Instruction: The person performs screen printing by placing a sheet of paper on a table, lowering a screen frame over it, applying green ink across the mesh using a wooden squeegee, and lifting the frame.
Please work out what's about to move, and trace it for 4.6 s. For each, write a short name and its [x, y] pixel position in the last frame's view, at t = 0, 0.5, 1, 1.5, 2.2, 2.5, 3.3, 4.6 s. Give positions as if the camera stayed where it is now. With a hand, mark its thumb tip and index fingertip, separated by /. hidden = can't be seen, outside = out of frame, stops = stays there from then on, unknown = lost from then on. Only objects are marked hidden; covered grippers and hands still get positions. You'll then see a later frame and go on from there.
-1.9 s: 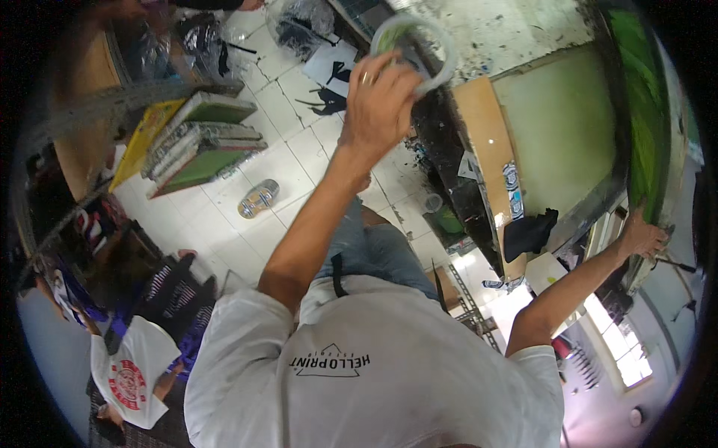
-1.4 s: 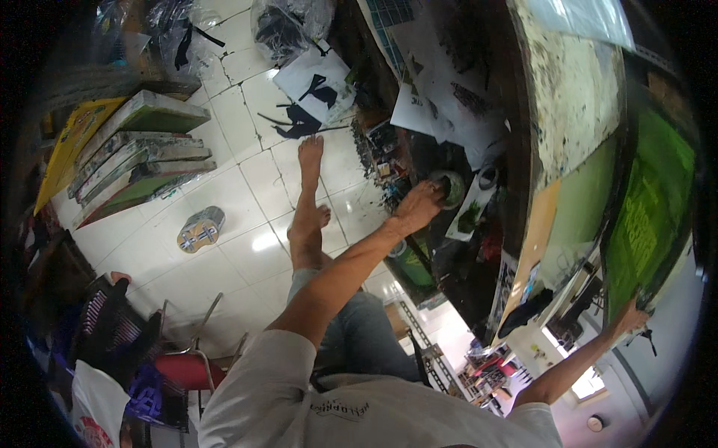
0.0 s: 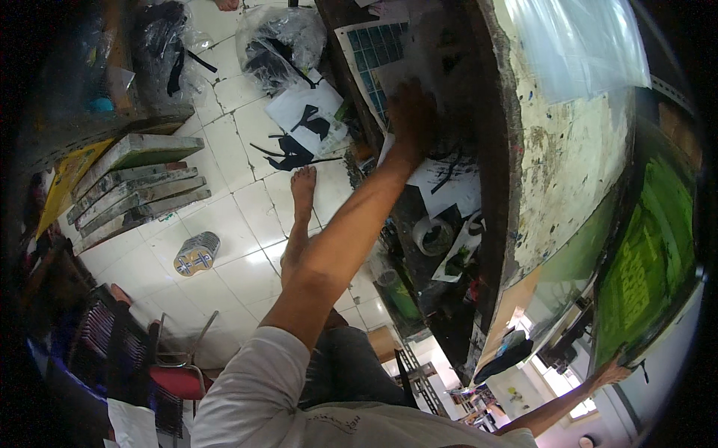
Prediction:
white test print paper sheets: [440, 168] [418, 158] [325, 199] hidden [566, 246] [580, 248] [598, 303] [581, 324]
screen printing frame with green mesh: [648, 246] [645, 242] [622, 223] [638, 200] [619, 231] [628, 227] [628, 226] [579, 221]
left hand: [439, 114]/[422, 101] [434, 110]/[423, 96] [189, 226]/[171, 188] unknown
right hand: [623, 346]/[629, 366] [623, 340]/[634, 360] [618, 325]/[630, 346] [642, 315]/[649, 333] [632, 326]/[641, 341] [641, 326]/[645, 343] [642, 331]/[648, 346] [537, 312]/[547, 314]

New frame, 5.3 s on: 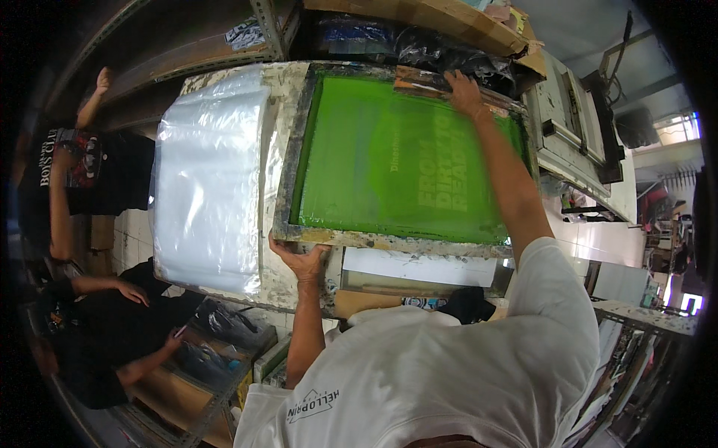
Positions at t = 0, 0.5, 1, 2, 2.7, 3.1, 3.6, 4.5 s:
white test print paper sheets: [417, 269] [417, 269] [417, 269] [417, 269] [417, 269] [417, 269] [427, 198] [365, 231]
screen printing frame with green mesh: [406, 159] [406, 160] [415, 160] [409, 163] [408, 167] [418, 153] [427, 107] [428, 87]
wooden squeegee: [451, 90] [445, 101] [453, 227] [442, 142] [449, 91] [472, 101] [472, 101] hidden
left hand: [326, 241]/[273, 230] [327, 241]/[273, 229] [328, 236]/[274, 226] [323, 245]/[277, 228] [316, 244]/[268, 233] [301, 207]/[241, 203] [382, 164]/[347, 158] [294, 245]/[285, 231]
right hand: [451, 95]/[447, 72] [444, 105]/[433, 88] [453, 226]/[445, 207] [435, 152]/[434, 120] [434, 90]/[443, 62] [486, 236]/[496, 201] [524, 161]/[538, 132] [530, 147]/[542, 118]

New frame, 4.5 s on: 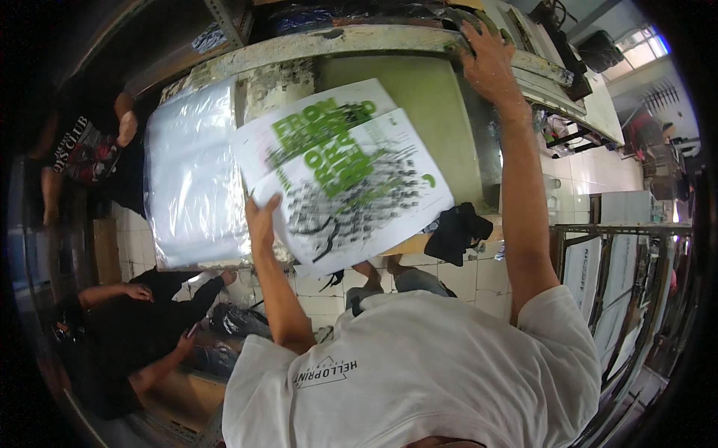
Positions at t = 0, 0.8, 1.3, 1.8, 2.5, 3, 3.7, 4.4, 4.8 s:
white test print paper sheets: [342, 174] [281, 308] [286, 320] [287, 274] hidden hidden hidden hidden hidden
screen printing frame with green mesh: [376, 43] [403, 28] [433, 21] [419, 31] [389, 38] [378, 39] [381, 59] [377, 113] [374, 114]
wooden squeegee: [389, 20] [389, 20] [389, 20] [389, 20] [389, 20] [389, 20] [389, 20] [389, 20] [387, 36]
left hand: [277, 197]/[268, 188] [302, 350]/[301, 351] [300, 362]/[299, 365] [253, 294]/[246, 302] [378, 203]/[371, 194] [397, 180]/[385, 169] [362, 217]/[359, 208] [294, 189]/[250, 185] [296, 196]/[256, 190]
right hand: [462, 48]/[463, 21] [464, 28]/[466, 3] [468, 22]/[468, 1] [454, 25]/[457, 8] [456, 39]/[463, 15] [445, 38]/[452, 12] [453, 67]/[457, 43] [414, 81]/[418, 55] [394, 46]/[385, 28]

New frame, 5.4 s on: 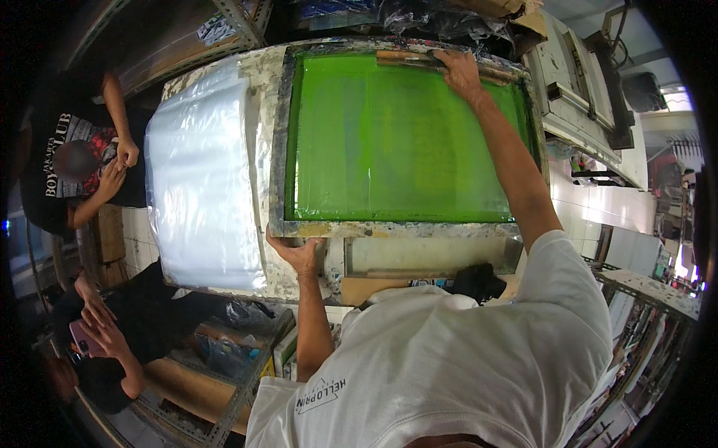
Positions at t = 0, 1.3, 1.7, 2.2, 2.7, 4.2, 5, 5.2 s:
screen printing frame with green mesh: [406, 140] [403, 137] [403, 137] [403, 137] [403, 137] [436, 74] [497, 87] [477, 75]
wooden squeegee: [442, 65] [445, 178] [446, 115] [440, 63] [442, 57] hidden hidden hidden
left hand: [315, 235]/[269, 223] [320, 229]/[263, 215] [318, 234]/[272, 220] [325, 236]/[266, 221] [330, 231]/[279, 216] [357, 225]/[324, 201] [375, 286]/[360, 265] [364, 274]/[351, 255]
right hand: [445, 69]/[434, 52] [442, 192]/[436, 157] [437, 125]/[437, 91] [437, 69]/[434, 41] [443, 66]/[435, 38] [544, 125]/[574, 88] [546, 106]/[571, 74] [553, 106]/[576, 77]

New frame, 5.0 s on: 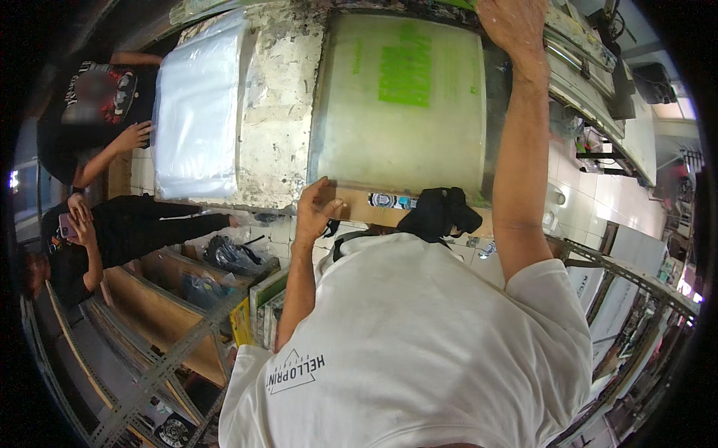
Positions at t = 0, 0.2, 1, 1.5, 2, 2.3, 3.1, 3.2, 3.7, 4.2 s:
screen printing frame with green mesh: [449, 6] outside outside outside outside outside outside outside outside outside
left hand: [339, 203]/[326, 180] [329, 189]/[318, 168] [351, 139]/[334, 117] stops
right hand: outside outside outside outside outside [530, 5]/outside outside outside [506, 7]/outside [508, 12]/outside

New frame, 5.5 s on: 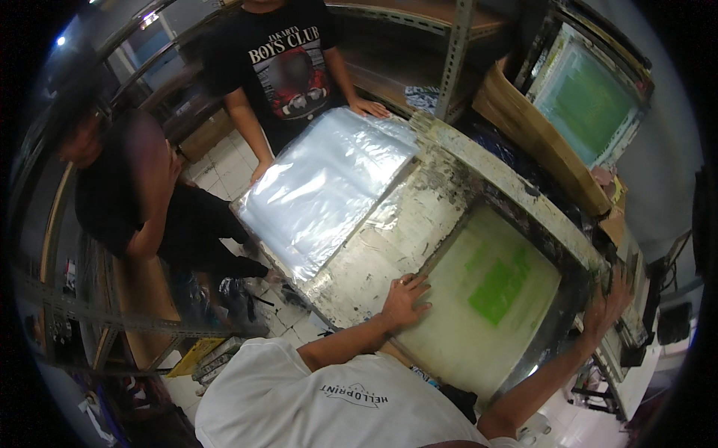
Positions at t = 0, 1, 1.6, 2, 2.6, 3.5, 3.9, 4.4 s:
screen printing frame with green mesh: [527, 202] [588, 257] [576, 245] [586, 275] [586, 273] [501, 235] [520, 279] [502, 267]
black cloth rag: [459, 401] [459, 401] [459, 401] [459, 401] [459, 401] [459, 401] [459, 401] [481, 374]
left hand: [427, 305]/[427, 286] [447, 297]/[447, 275] [446, 294]/[446, 276] [441, 294]/[443, 277] [455, 300]/[453, 276] [430, 175]/[419, 166] [421, 213]/[405, 198] [414, 239]/[402, 215]
right hand: [599, 278]/[616, 261] [615, 269]/[627, 250] [612, 270]/[623, 252] [602, 274]/[613, 256] [602, 265]/[615, 251] [567, 300]/[590, 288] [447, 398]/[477, 392] [492, 373]/[496, 369]

